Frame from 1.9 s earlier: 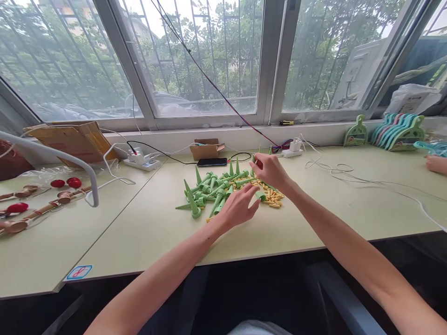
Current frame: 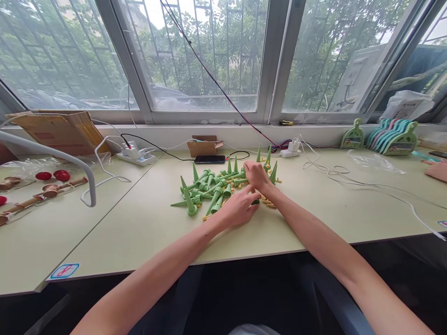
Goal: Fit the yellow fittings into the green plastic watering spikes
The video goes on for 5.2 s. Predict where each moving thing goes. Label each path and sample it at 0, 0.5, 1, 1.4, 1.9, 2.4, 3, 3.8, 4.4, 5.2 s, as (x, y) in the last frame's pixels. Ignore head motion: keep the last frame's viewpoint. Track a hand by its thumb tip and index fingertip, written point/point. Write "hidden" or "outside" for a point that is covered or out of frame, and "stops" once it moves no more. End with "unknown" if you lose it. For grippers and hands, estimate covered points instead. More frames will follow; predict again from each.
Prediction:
green plastic watering spike: hidden hidden hidden hidden hidden hidden hidden (217, 170) (219, 163) (218, 155)
small yellow fitting: (205, 219) (205, 219) (205, 219) (205, 219) (205, 219) (205, 219) (205, 219) (201, 228) (198, 235) (231, 179)
left hand: (257, 204)/(261, 201) (256, 203)/(258, 200) (257, 204)/(259, 200) (257, 204)/(260, 199) (241, 182)/(241, 183) (226, 181)/(217, 180) (224, 182)/(214, 181) (220, 173)/(219, 179) (225, 170)/(225, 169) (222, 162)/(224, 163)
right hand: (246, 165)/(245, 173) (246, 162)/(245, 168) (246, 162)/(244, 163) (246, 163)/(244, 157) (245, 164)/(246, 153) (240, 169)/(237, 160) (240, 173)/(237, 168) (199, 240)/(213, 232) (202, 235)/(208, 234) (233, 180)/(236, 183)

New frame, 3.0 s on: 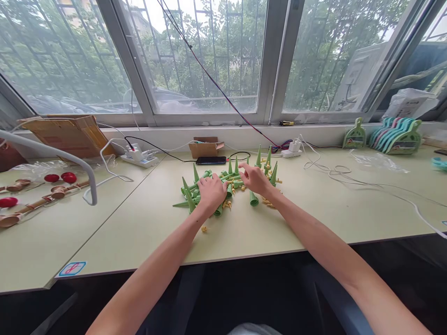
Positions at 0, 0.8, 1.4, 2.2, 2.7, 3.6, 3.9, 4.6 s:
green plastic watering spike: hidden (218, 171) (220, 164) (219, 156) (224, 174) (228, 170) (227, 169) (220, 167)
small yellow fitting: (204, 229) (202, 232) (200, 235) (232, 179) (241, 172) (233, 180) (235, 180) hidden
left hand: (225, 182)/(215, 182) (222, 174)/(220, 179) (226, 171)/(226, 170) (223, 163)/(225, 164) (232, 168)/(233, 175) (236, 172)/(230, 180) (238, 174)/(231, 181) (231, 168)/(227, 175)
right hand: (241, 173)/(237, 168) (201, 240)/(214, 231) (204, 235)/(210, 234) (234, 180)/(237, 184) (241, 173)/(238, 162) (232, 183)/(234, 182) (233, 183)/(234, 183) (237, 178)/(241, 183)

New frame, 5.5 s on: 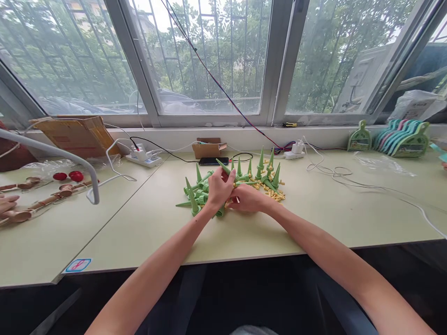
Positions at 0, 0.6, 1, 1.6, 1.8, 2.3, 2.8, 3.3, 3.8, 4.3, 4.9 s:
green plastic watering spike: (225, 168) (226, 169) (226, 169) (217, 165) (214, 164) (213, 165) (219, 166) stops
small yellow fitting: hidden hidden hidden (228, 195) (229, 192) (232, 187) (240, 171) (236, 172) stops
left hand: (235, 170)/(231, 178) (236, 171)/(231, 179) (236, 171)/(231, 179) (227, 164)/(225, 174) (225, 163)/(223, 171) (223, 162)/(222, 172) (229, 166)/(225, 176) stops
right hand: (230, 206)/(231, 207) (232, 203)/(232, 206) (232, 201)/(235, 205) (233, 195)/(235, 200) (233, 193)/(234, 197) (234, 189)/(234, 191) (241, 173)/(241, 177) (237, 174)/(238, 177) stops

